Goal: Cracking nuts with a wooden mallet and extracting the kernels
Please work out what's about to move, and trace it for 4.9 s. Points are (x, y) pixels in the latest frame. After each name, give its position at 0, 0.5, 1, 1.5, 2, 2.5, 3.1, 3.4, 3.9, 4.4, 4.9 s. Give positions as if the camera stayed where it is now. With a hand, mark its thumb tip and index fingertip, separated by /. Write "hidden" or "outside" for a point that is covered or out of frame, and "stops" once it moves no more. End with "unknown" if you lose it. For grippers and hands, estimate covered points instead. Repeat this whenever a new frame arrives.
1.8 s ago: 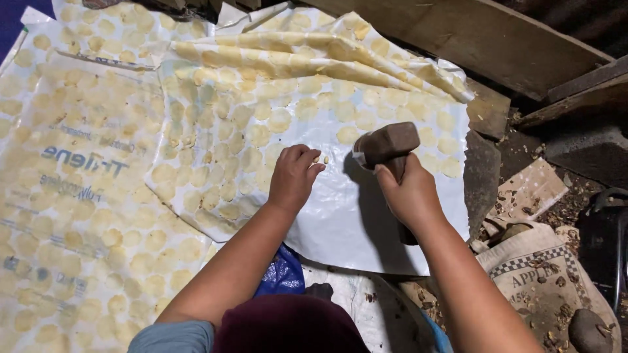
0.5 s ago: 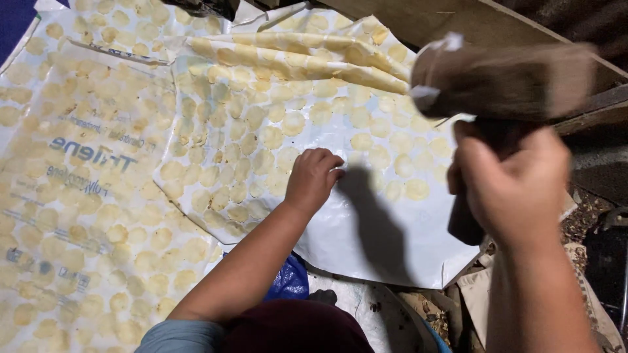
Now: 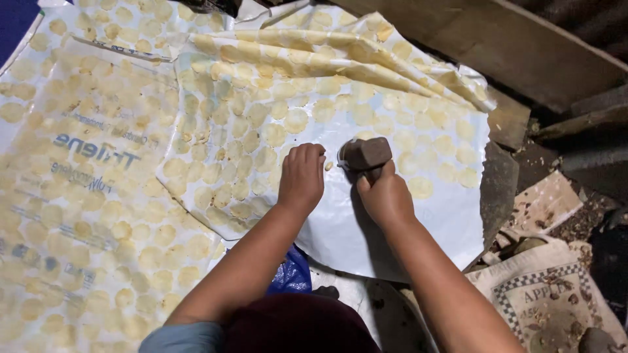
wooden mallet: (367, 160) (403, 130) (350, 118) (343, 116) (400, 50) (334, 108) (376, 169) (378, 196) (378, 196) (378, 196) (393, 183)
white plastic sheet with flattened yellow chips: (322, 139) (322, 139) (322, 139) (322, 139) (322, 139) (322, 139) (322, 139) (328, 142) (321, 144) (320, 144) (350, 118)
left hand: (323, 157)/(324, 150) (326, 135)/(332, 128) (319, 161)/(316, 144) (306, 160)/(309, 151) (326, 141)/(316, 109) (286, 146)/(284, 127) (249, 135)/(254, 121) (174, 144)/(162, 138) (179, 125)/(179, 135) (172, 98)/(144, 85) (325, 148)/(315, 111)
right hand: (362, 179)/(382, 174) (386, 139)/(398, 147) (346, 134)/(364, 134) (339, 132)/(356, 132) (360, 70)/(360, 92) (321, 123)/(345, 122) (373, 185)/(390, 179) (475, 149)/(495, 146) (481, 130)/(482, 133) (496, 160)/(502, 158) (388, 203)/(404, 188)

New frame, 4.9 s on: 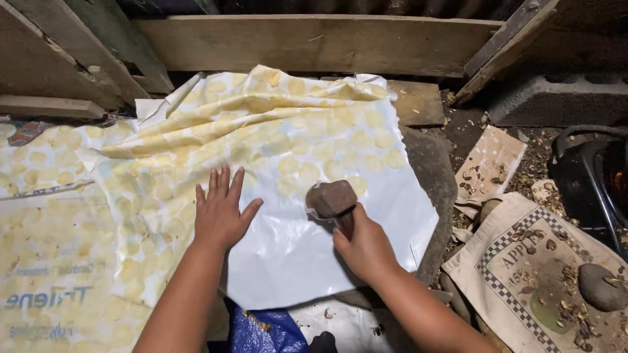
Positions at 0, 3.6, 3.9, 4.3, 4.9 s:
wooden mallet: (338, 208) (421, 227) stops
right hand: (336, 232)/(348, 210) outside outside outside outside

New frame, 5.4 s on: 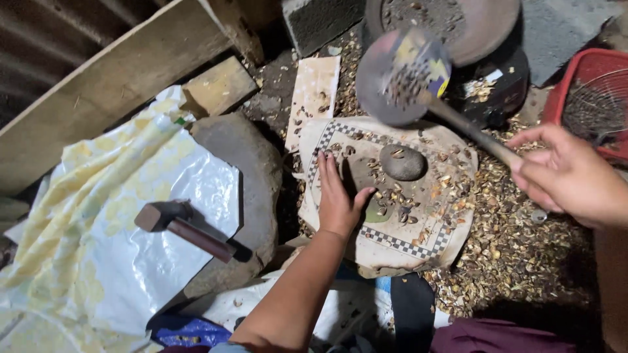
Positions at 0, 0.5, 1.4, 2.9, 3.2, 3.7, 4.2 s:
slotted ladle with wooden handle: (435, 104) (508, 17) (475, 4) (463, 55) stops
round grey stone: (402, 163) (402, 163) (402, 163) (387, 182) (384, 190) (382, 181) (358, 187)
left hand: (373, 189)/(329, 158) (365, 189)/(364, 182) (363, 195)/(364, 184) (352, 199)/(351, 186) (365, 189)/(356, 187) (349, 193)/(349, 182) (345, 201)/(339, 181)
right hand: (521, 165)/(510, 143) (558, 87)/(555, 52) (497, 85)/(496, 57) (384, 192)/(386, 165) (384, 201)/(379, 181) (370, 189)/(371, 166) (358, 193)/(353, 172)

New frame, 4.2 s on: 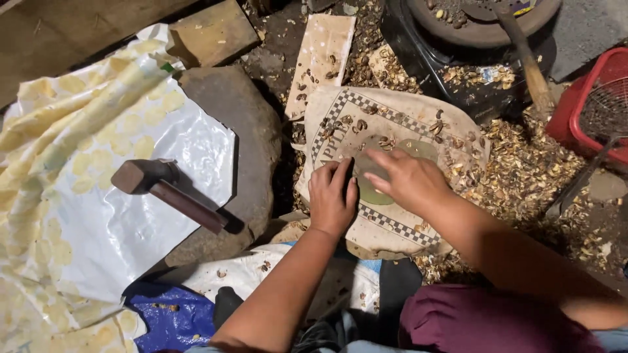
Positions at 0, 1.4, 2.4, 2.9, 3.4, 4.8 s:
round grey stone: (371, 169) (365, 170) (371, 156) (352, 167) (371, 169) (362, 143)
left hand: (354, 181)/(350, 159) (353, 182)/(344, 160) (345, 173)/(345, 160) (340, 179)/(331, 158) (355, 170)/(354, 164) (335, 182)/(338, 171)
right hand: (372, 176)/(369, 152) (363, 181)/(361, 157) (360, 167)/(367, 143) (349, 178)/(346, 151) (370, 178)/(371, 158) (359, 151)/(360, 126)

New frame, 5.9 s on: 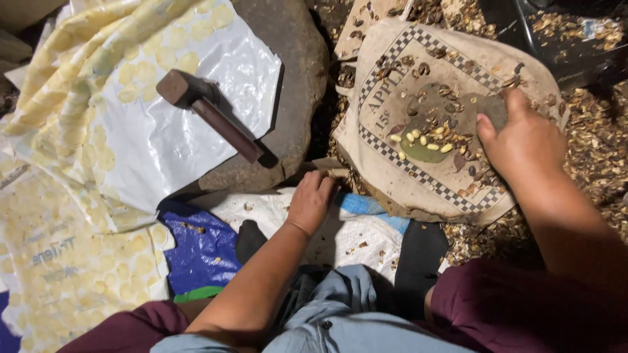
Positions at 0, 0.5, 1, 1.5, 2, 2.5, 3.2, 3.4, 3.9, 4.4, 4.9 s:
round grey stone: (494, 111) (495, 111) (480, 102) (420, 111) (408, 123) (470, 107) (433, 99) (425, 107) (508, 108) stops
left hand: (332, 189)/(333, 179) (352, 191)/(333, 195) (334, 160)/(331, 157) (398, 118)/(399, 110) (386, 114)/(387, 108) (419, 133)/(402, 92) (424, 145)/(403, 96) (403, 127)/(390, 94) (401, 134)/(400, 127) (397, 128)/(401, 124) (367, 119)/(365, 97)
right hand: (485, 111)/(513, 96) (486, 112)/(514, 91) (470, 104)/(486, 76) (416, 111)/(431, 91) (401, 132)/(411, 109) (461, 111)/(472, 87) (420, 100)/(431, 79) (420, 118)/(429, 91) (444, 162)/(449, 155) (446, 138)/(448, 127) (423, 140)/(423, 139)

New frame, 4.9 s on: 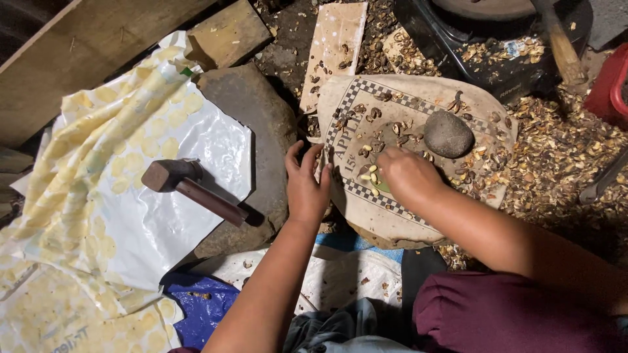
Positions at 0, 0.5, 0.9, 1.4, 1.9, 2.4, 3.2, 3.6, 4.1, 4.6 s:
wooden mallet: (190, 188) (190, 188) (190, 188) (190, 188) (190, 188) (190, 188) (190, 188) (190, 188) (190, 188) (227, 162)
handful of pale yellow kernels: (371, 176) (371, 176) (371, 176) (371, 176) (399, 172) (321, 178) (320, 181) (353, 186) (97, 160) (119, 173)
left hand: (326, 164)/(320, 145) (366, 153)/(373, 142) (357, 141)/(363, 139) (356, 172)/(357, 157) (347, 145)/(352, 143) (318, 159)/(323, 162) (313, 160)/(324, 162) (347, 167)/(360, 165) (76, 146)/(85, 147) (140, 179)/(132, 175)
right hand: (385, 169)/(385, 168) (406, 163)/(409, 160) (409, 172)/(404, 166) (389, 176)/(388, 169) (394, 152)/(386, 163) (368, 173)/(368, 159) (369, 194)/(360, 191) (382, 165)/(375, 144) (204, 189)/(214, 170) (225, 181)/(250, 152)

